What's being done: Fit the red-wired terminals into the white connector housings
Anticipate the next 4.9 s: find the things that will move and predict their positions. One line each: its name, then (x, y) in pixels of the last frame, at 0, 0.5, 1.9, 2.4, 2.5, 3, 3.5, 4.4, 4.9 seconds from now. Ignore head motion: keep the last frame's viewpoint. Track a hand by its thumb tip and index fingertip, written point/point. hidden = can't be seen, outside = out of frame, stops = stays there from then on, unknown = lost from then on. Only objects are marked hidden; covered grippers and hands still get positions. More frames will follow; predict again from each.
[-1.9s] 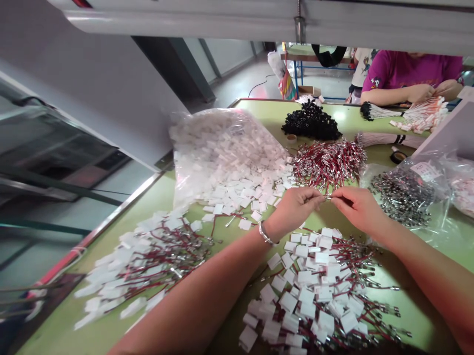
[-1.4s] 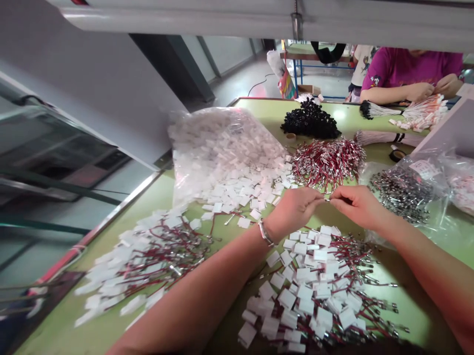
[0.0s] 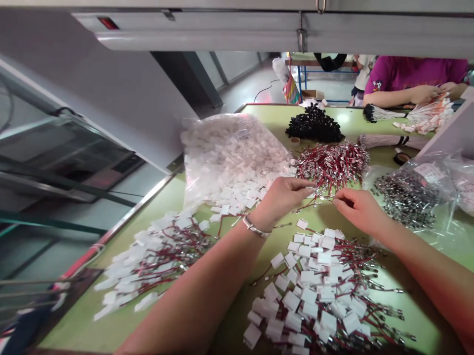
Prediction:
white connector housing: (309, 187) (320, 194) hidden hidden hidden hidden hidden hidden hidden
red wire with metal terminals: hidden hidden hidden (309, 198) (310, 193) (321, 195) (325, 200) (334, 198) (329, 198)
small metal clip: hidden hidden hidden hidden hidden hidden (343, 191) (348, 198) (339, 196)
left hand: (312, 190)/(315, 188) (318, 194)/(319, 190) (307, 190)/(301, 196) (307, 198)/(305, 205) (308, 194)/(309, 199) (322, 193)/(321, 202) (329, 203)/(328, 210) (325, 199)/(328, 200) (294, 184)/(298, 187)

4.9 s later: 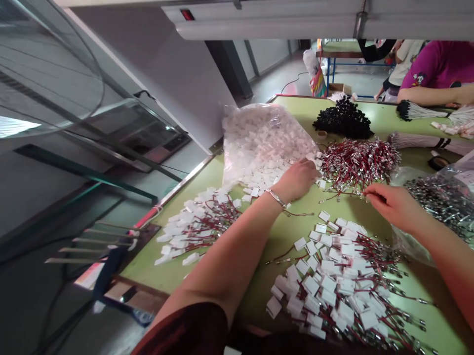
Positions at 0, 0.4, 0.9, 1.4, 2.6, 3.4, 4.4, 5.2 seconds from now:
left hand: (319, 176)/(323, 180) (313, 181)/(315, 183) (345, 182)/(342, 191) (346, 186)/(340, 194) (324, 197)/(324, 202) (343, 199)/(345, 204) (352, 195)/(350, 206) (354, 199)/(352, 209)
right hand: (368, 197)/(364, 200) (369, 197)/(368, 202) (364, 200)/(361, 206) (368, 196)/(364, 201) (377, 221)/(377, 230) (360, 197)/(359, 204) (404, 219)/(399, 225) (400, 196)/(400, 202)

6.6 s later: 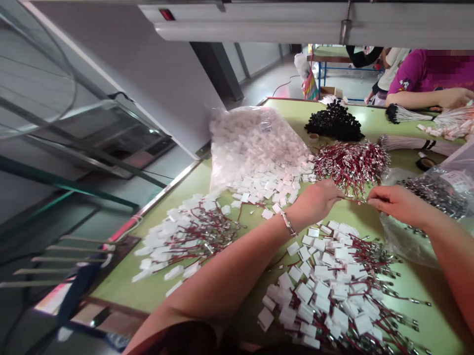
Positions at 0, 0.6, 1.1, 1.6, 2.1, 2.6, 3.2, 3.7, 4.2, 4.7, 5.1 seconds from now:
red wire with metal terminals: (353, 199) (342, 198) (344, 196) (350, 195) (355, 202) (350, 206) hidden hidden hidden hidden hidden
small metal clip: (366, 201) (352, 199) (355, 198) hidden hidden hidden hidden hidden hidden hidden hidden
white connector housing: hidden hidden (321, 180) (341, 191) (345, 196) (344, 203) hidden hidden hidden hidden hidden
white connector housing: hidden hidden hidden hidden hidden hidden hidden (308, 181) (338, 199) (320, 183) hidden
left hand: (339, 198)/(345, 199) (317, 185)/(313, 183) (321, 184)/(324, 181) (341, 193)/(344, 189) (344, 199)/(350, 199) (345, 206)/(345, 204) (300, 176)/(297, 181) (309, 185)/(308, 184) (339, 196)/(337, 193) (321, 180)/(322, 177) (344, 191)/(339, 198)
right hand: (368, 203)/(372, 211) (361, 203)/(354, 208) (358, 199)/(355, 206) (360, 198)/(359, 207) (355, 205)/(360, 215) (347, 210)/(353, 221) (396, 196)/(402, 204) (393, 196)/(398, 197) (388, 193)/(387, 197) (368, 196)/(365, 199) (368, 188)/(362, 188)

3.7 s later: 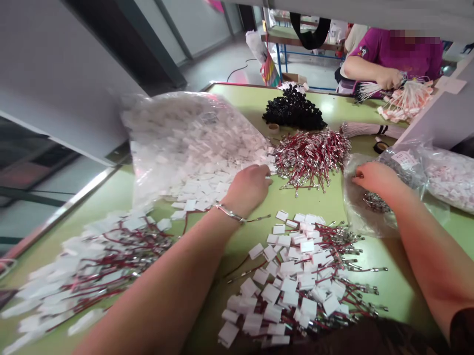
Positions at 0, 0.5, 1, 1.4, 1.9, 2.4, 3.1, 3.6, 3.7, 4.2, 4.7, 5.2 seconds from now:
white connector housing: (269, 176) (301, 190) (279, 176) hidden hidden hidden hidden hidden hidden hidden (295, 190) (302, 186)
small metal clip: hidden hidden (328, 178) (327, 171) (319, 180) (320, 178) (313, 182) (315, 191) (314, 191) (328, 184) (319, 182) hidden
left hand: (269, 180)/(270, 179) (302, 187)/(299, 184) (281, 172)/(281, 169) (307, 181)/(302, 189) (307, 191)/(306, 194) (304, 187)/(310, 187) (306, 188)/(310, 192) (304, 195)/(306, 200) (304, 195)/(307, 199) (294, 186)/(292, 197) (301, 178)/(302, 191) (301, 187)/(306, 179)
right hand: (355, 180)/(360, 180) (349, 177)/(349, 181) (331, 183)/(329, 186) (330, 175)/(326, 175) (325, 185)/(317, 186) (323, 182)/(318, 184) (314, 187)/(314, 189) (316, 194)/(319, 200) (315, 193)/(318, 200) (333, 185)/(332, 189) (320, 187)/(317, 191) (319, 189)/(317, 193)

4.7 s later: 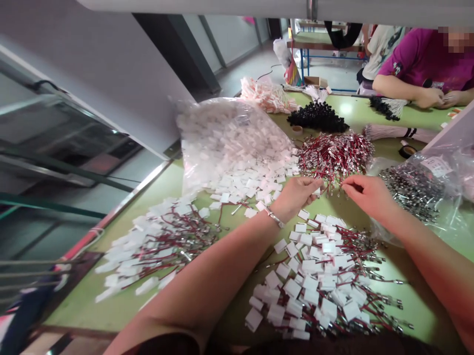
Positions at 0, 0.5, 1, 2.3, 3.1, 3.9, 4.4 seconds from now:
white connector housing: (318, 190) (325, 187) (327, 191) hidden hidden hidden hidden
left hand: (324, 179)/(324, 192) (323, 188)/(329, 181) (327, 189)/(325, 188) (325, 194)/(318, 195) (322, 183)/(324, 182) (287, 164)/(286, 168) (280, 195)/(278, 195)

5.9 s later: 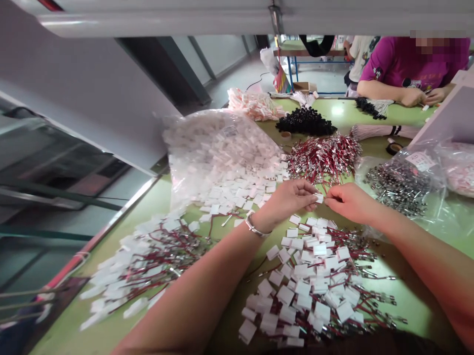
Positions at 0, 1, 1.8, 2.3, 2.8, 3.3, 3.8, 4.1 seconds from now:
red wire with metal terminals: hidden hidden (314, 184) (319, 190) (325, 199) (338, 237) (330, 200) (332, 196)
small metal clip: hidden hidden hidden (325, 185) (328, 198) hidden hidden hidden
left hand: (318, 196)/(315, 194) (306, 198)/(308, 193) (308, 188)/(311, 187) (320, 193)/(319, 203) (321, 204)/(320, 209) (281, 175)/(288, 173) (320, 191)/(325, 195) (308, 184)/(310, 191)
right hand: (327, 200)/(336, 209) (362, 178)/(366, 179) (373, 176)/(371, 181) (327, 189)/(326, 188) (325, 201)/(331, 205) (347, 232)/(342, 239) (337, 208)/(343, 211) (340, 201)/(343, 206)

